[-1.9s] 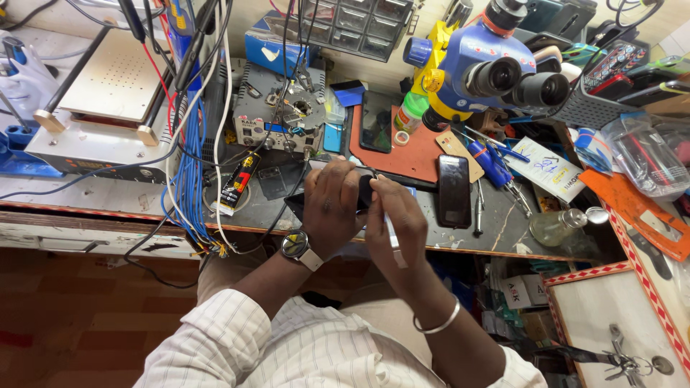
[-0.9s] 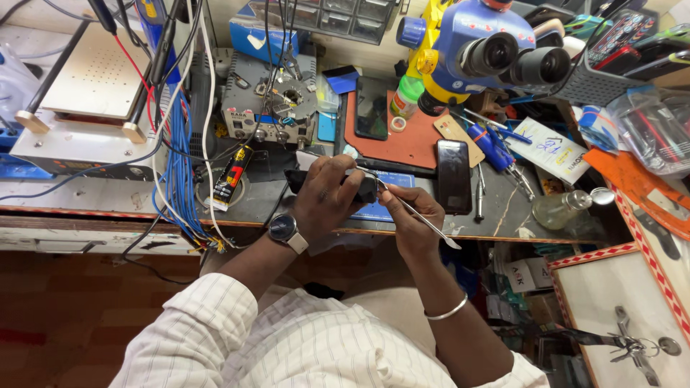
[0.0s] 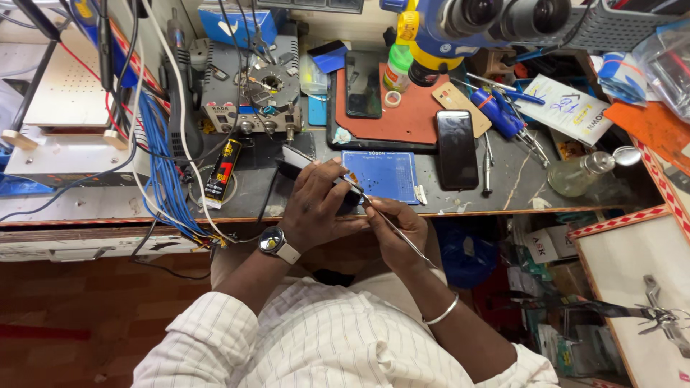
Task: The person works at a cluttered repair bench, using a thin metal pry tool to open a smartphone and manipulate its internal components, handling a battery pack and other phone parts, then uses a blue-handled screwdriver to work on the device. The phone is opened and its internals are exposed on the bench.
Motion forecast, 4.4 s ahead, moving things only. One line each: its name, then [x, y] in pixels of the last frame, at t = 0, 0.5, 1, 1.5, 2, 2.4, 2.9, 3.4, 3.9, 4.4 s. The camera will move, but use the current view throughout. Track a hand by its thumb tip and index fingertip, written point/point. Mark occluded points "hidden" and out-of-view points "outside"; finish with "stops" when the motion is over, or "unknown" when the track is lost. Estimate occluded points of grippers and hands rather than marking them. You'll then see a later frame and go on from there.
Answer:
thin metal pry tool: [404, 237] [406, 228] [411, 217] [399, 229] [406, 191] [398, 198] [401, 222] [384, 245] [395, 227] [387, 237]
smartphone body with grey metal frame: [323, 178] [325, 175] [323, 174] [319, 175] [316, 174] [319, 174] [312, 184] [305, 168] [310, 158] [319, 157]
black phone display with silver back: [318, 183] [320, 181] [318, 181] [314, 182] [310, 182] [314, 183] [307, 188] [297, 170] [300, 158] [310, 158]
left hand: [369, 223]/[350, 181] [371, 223]/[352, 180] [370, 226]/[347, 183] [371, 220]/[346, 183] [371, 220]/[344, 184] [351, 208]/[316, 176] [317, 190]/[319, 188] [330, 184]/[296, 158] [337, 195]/[308, 150] [344, 198]/[304, 143]
right hand: [371, 214]/[372, 205] [372, 209]/[372, 202] [374, 206]/[374, 201] [362, 203]/[367, 198] [362, 193]/[363, 188] [358, 195]/[361, 188] [353, 210]/[354, 204] [345, 220]/[344, 211] [354, 211]/[348, 197] [351, 208]/[346, 195]

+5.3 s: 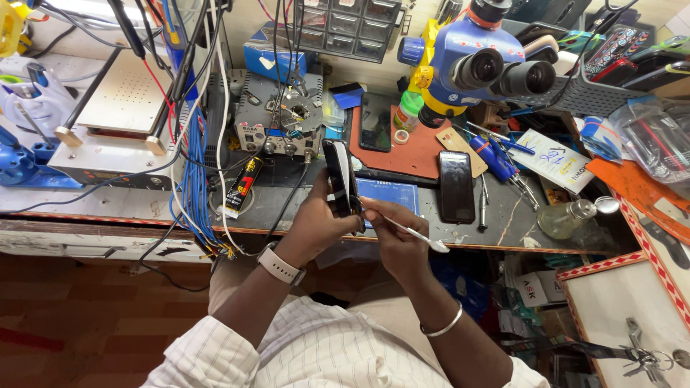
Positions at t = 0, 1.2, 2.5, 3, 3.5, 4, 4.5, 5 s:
thin metal pry tool: [410, 231] [434, 199] [422, 190] [420, 201] [424, 199] [402, 179] [379, 141] [366, 159]
smartphone body with grey metal frame: [346, 180] [361, 182] [353, 197] [361, 196] [369, 188] [350, 188] [335, 182] [334, 189]
black phone display with silver back: [337, 180] [358, 180] [350, 196] [353, 195] [357, 184] [340, 177] [329, 168] [328, 170]
left hand: [361, 217]/[340, 167] [340, 214]/[341, 155] [378, 222]/[356, 173] [378, 221]/[352, 170] [369, 199]/[356, 158] [349, 180]/[336, 145] [334, 163]/[346, 157] [339, 167]/[349, 166]
right hand: [366, 214]/[364, 199] [404, 185]/[400, 179] [396, 181]/[392, 176] [385, 188]/[385, 181] [388, 186]/[385, 184] [367, 179]/[369, 171] [360, 155]/[367, 152] [348, 171]/[352, 166]

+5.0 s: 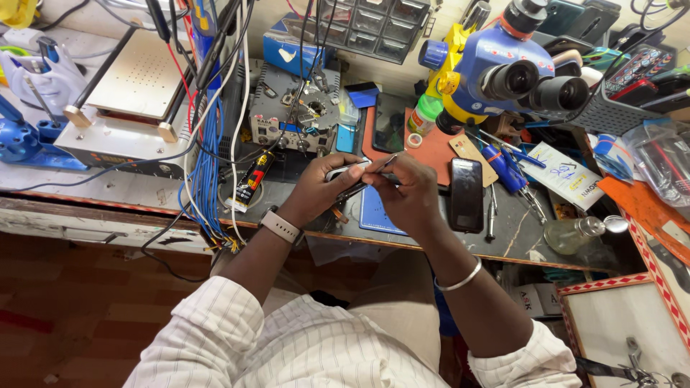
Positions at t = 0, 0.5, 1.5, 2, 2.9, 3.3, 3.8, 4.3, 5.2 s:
thin metal pry tool: [386, 163] [375, 142] [380, 143] [393, 152] [393, 156] [393, 156] [393, 148] [392, 170] [418, 175]
smartphone body with grey metal frame: [349, 191] [350, 188] [351, 184] [356, 179] [358, 182] [360, 178] [357, 179] [362, 184] [377, 193]
black phone display with silver back: [345, 171] [343, 167] [343, 167] [353, 171] [350, 169] [354, 168] [353, 162] [350, 155] [370, 179]
left hand: [357, 170]/[365, 168] [347, 166]/[364, 161] [358, 161]/[371, 171] [365, 170]/[367, 166] [362, 170]/[366, 159] [367, 174]/[379, 157] [368, 164]/[368, 140] [362, 153]/[360, 149] [371, 189]/[383, 167]
right hand: [367, 174]/[371, 169] [359, 153]/[365, 149] [365, 157]/[369, 152] [376, 164]/[380, 158] [378, 160]/[381, 160] [375, 158]/[380, 158] [378, 156]/[381, 153] [381, 167]/[386, 166] [402, 176]/[404, 173]

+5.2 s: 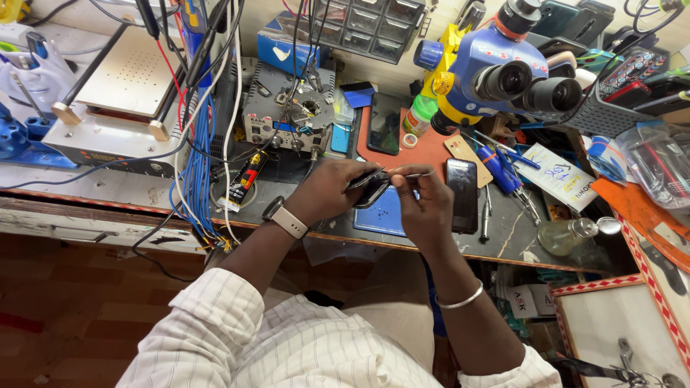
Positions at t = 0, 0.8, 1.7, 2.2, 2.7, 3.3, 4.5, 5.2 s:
thin metal pry tool: [412, 176] hidden hidden hidden hidden [417, 255] [438, 268] [438, 271]
smartphone body with grey metal frame: [371, 193] [374, 191] [376, 198] [376, 198] [369, 208] [380, 210] [384, 217] [385, 222]
black phone display with silver back: [363, 179] [359, 177] [348, 170] [355, 174] [339, 164] [306, 184] [302, 194] [305, 194]
left hand: [365, 189]/[377, 167] [367, 184]/[372, 163] [363, 177]/[359, 148] [366, 179]/[350, 152] [348, 166]/[340, 165] [306, 184]/[264, 160] [343, 205]/[340, 194] [329, 202]/[328, 189]
right hand: [395, 176]/[398, 173] [361, 215]/[383, 163] [365, 216]/[382, 163] [363, 216]/[385, 163] [370, 224]/[390, 180] [392, 230]/[413, 188] [402, 249]/[415, 209] [402, 253]/[418, 212]

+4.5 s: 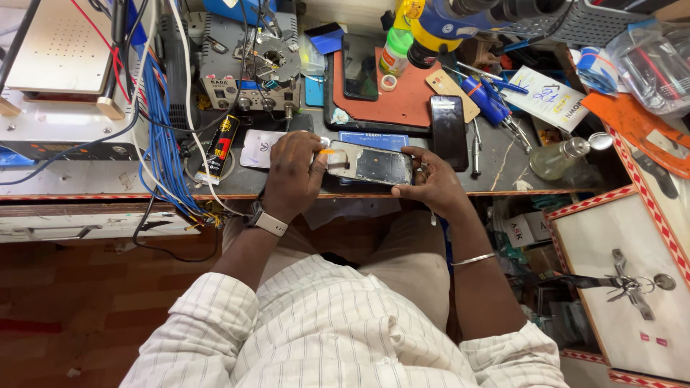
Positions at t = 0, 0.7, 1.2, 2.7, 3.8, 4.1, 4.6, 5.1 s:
thin metal pry tool: [430, 207] [431, 210] [428, 207] [428, 203] [441, 200] [450, 197] [474, 196] [442, 191]
smartphone body with grey metal frame: [370, 165] [372, 169] [375, 170] [386, 168] [401, 167] [407, 166] [453, 149] [426, 142]
black phone display with silver back: [279, 152] [284, 152] [288, 153] [297, 154] [301, 156] [303, 156] [299, 152] [282, 160]
left hand: [324, 157]/[320, 146] [310, 156]/[306, 142] [334, 172]/[330, 141] [350, 190]/[326, 130] [348, 196]/[328, 139] [349, 191]/[328, 137] [348, 186]/[322, 132] [309, 213]/[283, 134]
right hand: [393, 194]/[401, 151] [393, 197]/[404, 154] [396, 197]/[406, 153] [413, 188]/[419, 148] [437, 188]/[436, 144] [445, 189]/[444, 144] [487, 180]/[491, 139] [456, 167]/[457, 138]

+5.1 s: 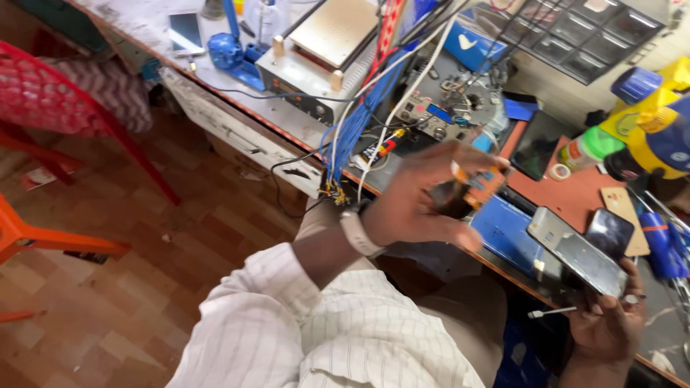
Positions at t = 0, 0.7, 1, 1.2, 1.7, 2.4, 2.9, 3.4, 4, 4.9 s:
thin metal pry tool: [566, 310] [568, 311] [570, 311] [571, 313] [583, 323] [584, 335] hidden hidden hidden hidden
smartphone body with grey metal frame: [577, 253] [572, 258] [568, 258] [567, 258] [571, 263] [564, 265] [589, 268] [575, 269] [555, 263] [521, 218]
black phone display with silver back: [466, 192] [250, 93] [321, 40] [341, 49] [341, 49] [341, 49] [341, 49] [341, 49] [341, 49] hidden
left hand: [466, 248]/[483, 173] [247, 93]/[251, 91] [307, 42]/[309, 35] [304, 31]/[286, 15] [515, 229]/[497, 217] [507, 216]/[512, 219] [474, 198]/[480, 206] [445, 187]/[430, 185] [437, 180]/[432, 174] [496, 239]/[503, 182]
right hand: [600, 297]/[618, 270] [617, 295]/[623, 265] [615, 292]/[619, 259] [613, 293]/[622, 252] [604, 307]/[635, 262] [599, 313]/[614, 283] [593, 306]/[636, 293] [582, 311]/[631, 289] [571, 307]/[613, 278] [645, 279]/[656, 259]

